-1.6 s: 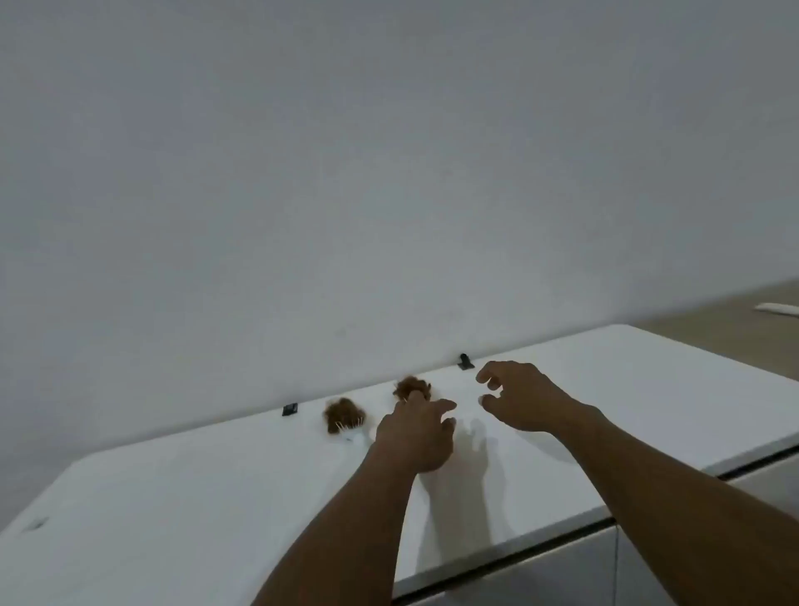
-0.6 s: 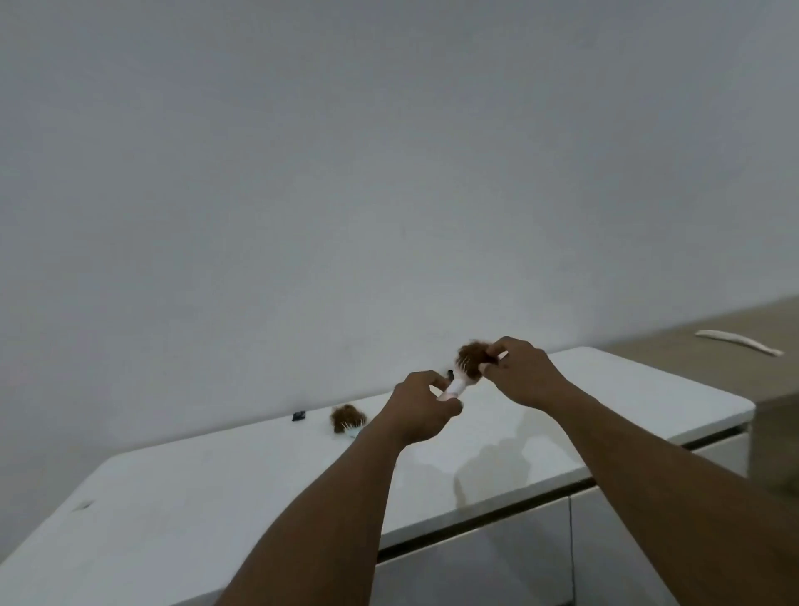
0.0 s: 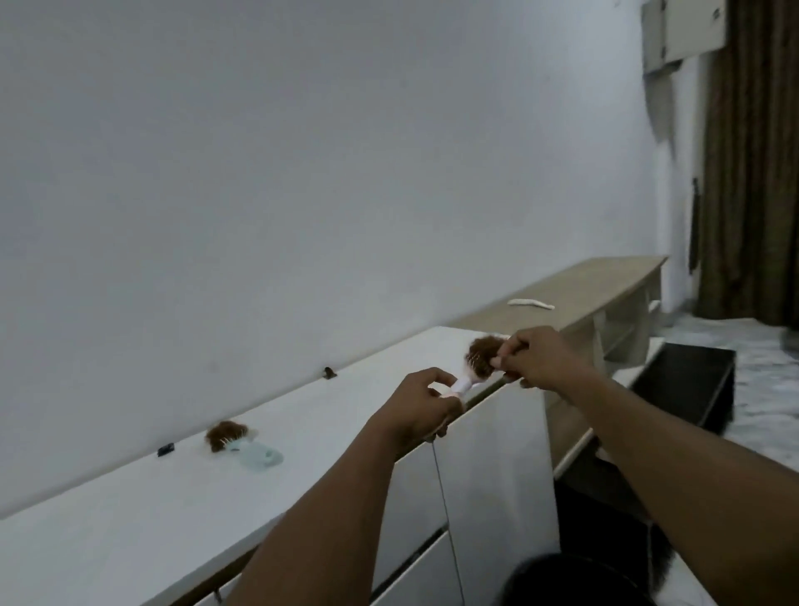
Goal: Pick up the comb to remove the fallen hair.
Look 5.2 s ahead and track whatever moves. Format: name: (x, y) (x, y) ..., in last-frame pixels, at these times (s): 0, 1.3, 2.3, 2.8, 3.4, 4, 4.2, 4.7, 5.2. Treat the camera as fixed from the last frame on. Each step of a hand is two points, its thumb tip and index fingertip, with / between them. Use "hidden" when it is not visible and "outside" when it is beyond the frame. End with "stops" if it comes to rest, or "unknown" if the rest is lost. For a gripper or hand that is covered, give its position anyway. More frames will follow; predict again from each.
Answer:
pink hairbrush: (464, 381) outside outside outside outside outside outside stops
clump of brown hair: (484, 355) (571, 585) (560, 604) (560, 600) (561, 604) (563, 599) (566, 596) (563, 595) (579, 595)
left hand: (459, 406)/(457, 390) outside outside outside outside outside outside stops
right hand: (494, 365)/(504, 366) outside/(591, 603) outside (581, 604)/outside outside outside outside/(582, 600) outside outside/(587, 605)

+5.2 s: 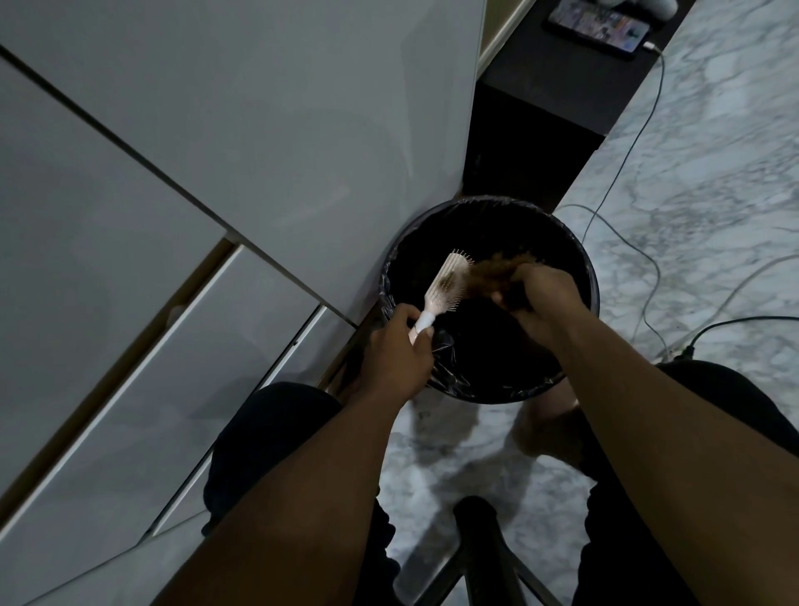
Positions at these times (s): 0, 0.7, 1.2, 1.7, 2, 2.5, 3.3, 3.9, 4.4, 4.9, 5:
clump of brown hair: (492, 274) (486, 271) (521, 268) (485, 281) (488, 277) (520, 253) (485, 290) hidden hidden hidden hidden
left hand: (431, 326)/(425, 321) (434, 330)/(428, 321) (422, 324)/(414, 314) (431, 328)/(423, 314) (433, 330)/(426, 315) (427, 325)/(419, 316) (431, 325)/(422, 314) (423, 323)/(416, 314) (441, 324)/(437, 317) (435, 317)/(430, 305) (434, 318)/(428, 306)
right hand: (510, 281)/(494, 270) (492, 279)/(487, 271) (532, 280)/(524, 266) (447, 288)/(459, 297) (459, 288)/(462, 289) (490, 262)/(477, 262) (456, 296)/(463, 313) (495, 276)/(496, 280) (445, 268)/(454, 290) (447, 256)/(452, 294) (447, 261)/(460, 306)

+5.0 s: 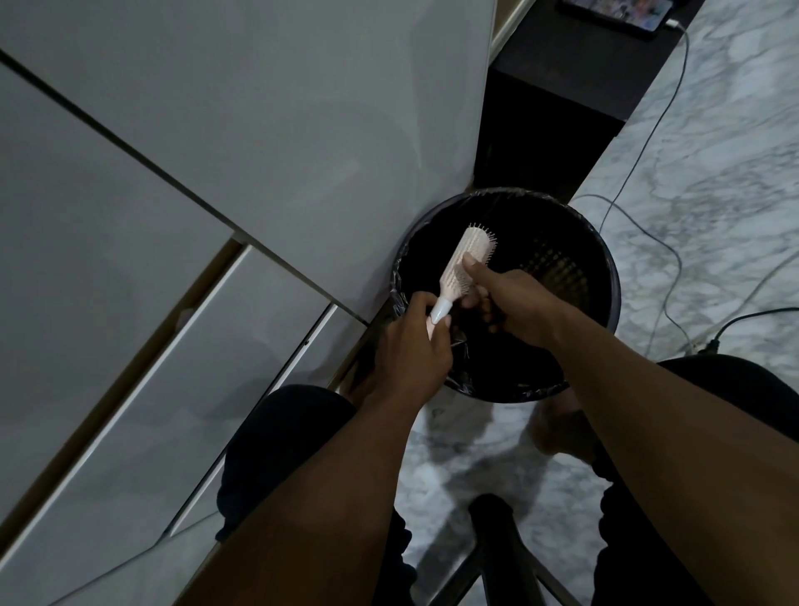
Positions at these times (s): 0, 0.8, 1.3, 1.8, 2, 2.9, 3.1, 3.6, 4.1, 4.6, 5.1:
right hand: (461, 257)/(474, 304) (461, 286)/(461, 283) (508, 236)/(496, 259) (467, 272)/(465, 266) (472, 270)/(472, 277) (481, 253)/(475, 267) (478, 254)/(476, 262) (527, 236)/(502, 264) (462, 259)/(469, 267) (462, 241)/(481, 259) (507, 242)/(499, 285)

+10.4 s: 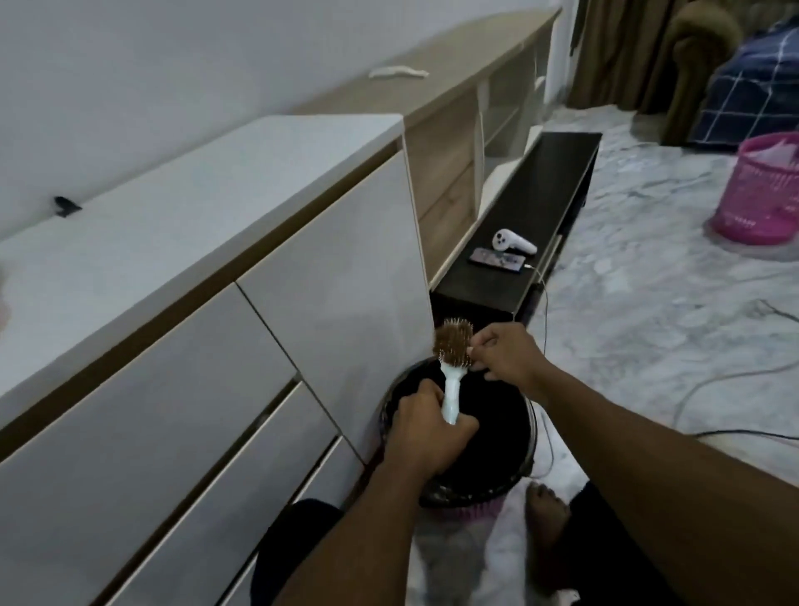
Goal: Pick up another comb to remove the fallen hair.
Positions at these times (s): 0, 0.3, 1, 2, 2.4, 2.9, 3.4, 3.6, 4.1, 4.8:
mint green hairbrush: (453, 375) (444, 409) (429, 434) (429, 426) (428, 422) (428, 425) (428, 424) (429, 423) stops
clump of brown hair: (452, 341) (453, 387) (439, 417) (444, 404) (449, 403) (446, 402) (451, 407) (451, 399) (459, 406) (460, 405)
left hand: (468, 415)/(446, 408) (452, 445)/(431, 436) (429, 453)/(419, 451) (430, 451)/(420, 442) (428, 445)/(419, 438) (430, 450)/(419, 442) (428, 447)/(419, 440) stops
right hand: (471, 352)/(474, 352) (469, 401)/(467, 404) (466, 412)/(453, 414) (430, 406)/(442, 402) (455, 404)/(454, 409) (435, 402)/(440, 396) (465, 416)/(465, 397) (436, 393)/(442, 391) (467, 408)/(463, 404) (469, 394)/(465, 398)

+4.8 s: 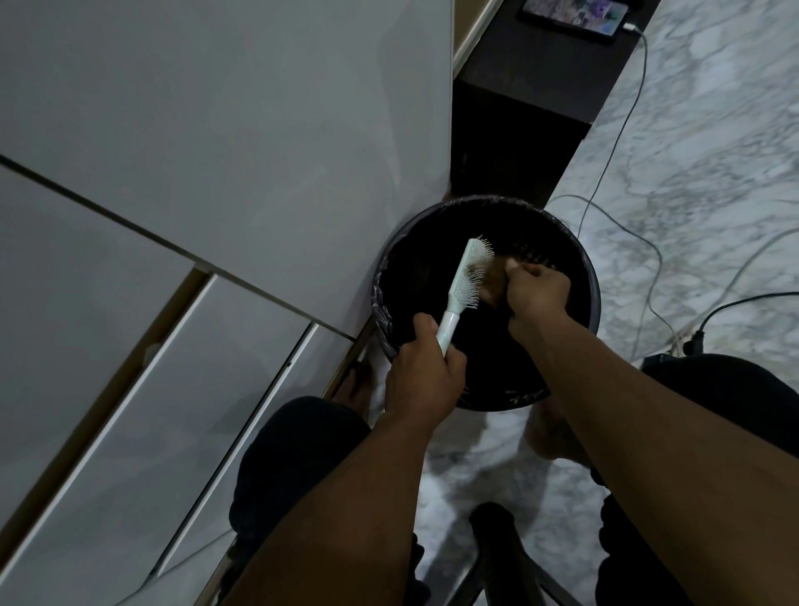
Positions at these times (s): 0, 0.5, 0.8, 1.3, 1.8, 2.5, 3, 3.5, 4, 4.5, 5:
mint green hairbrush: (454, 307) (442, 310) (440, 311) (440, 313) (450, 319) (441, 313) (443, 310) (439, 306) (417, 295) (437, 301) (440, 300)
clump of brown hair: (492, 279) (480, 273) (509, 259) (503, 280) hidden hidden hidden hidden hidden hidden hidden
left hand: (451, 346)/(437, 332) (442, 345)/(425, 336) (442, 345)/(425, 336) (441, 346)/(424, 338) (447, 352)/(432, 342) (441, 347)/(426, 338) (443, 345)/(428, 338) (443, 342)/(427, 332) (426, 328)/(408, 325) (441, 337)/(427, 330) (444, 338)/(430, 331)
right hand: (509, 263)/(503, 269) (448, 279)/(458, 286) (492, 269)/(487, 266) (495, 269)/(495, 265) (468, 287)/(473, 293) (491, 248)/(486, 272) (463, 280)/(473, 297) (454, 289)/(455, 283) (500, 255)/(504, 265) (446, 268)/(448, 288) (510, 241)/(491, 269)

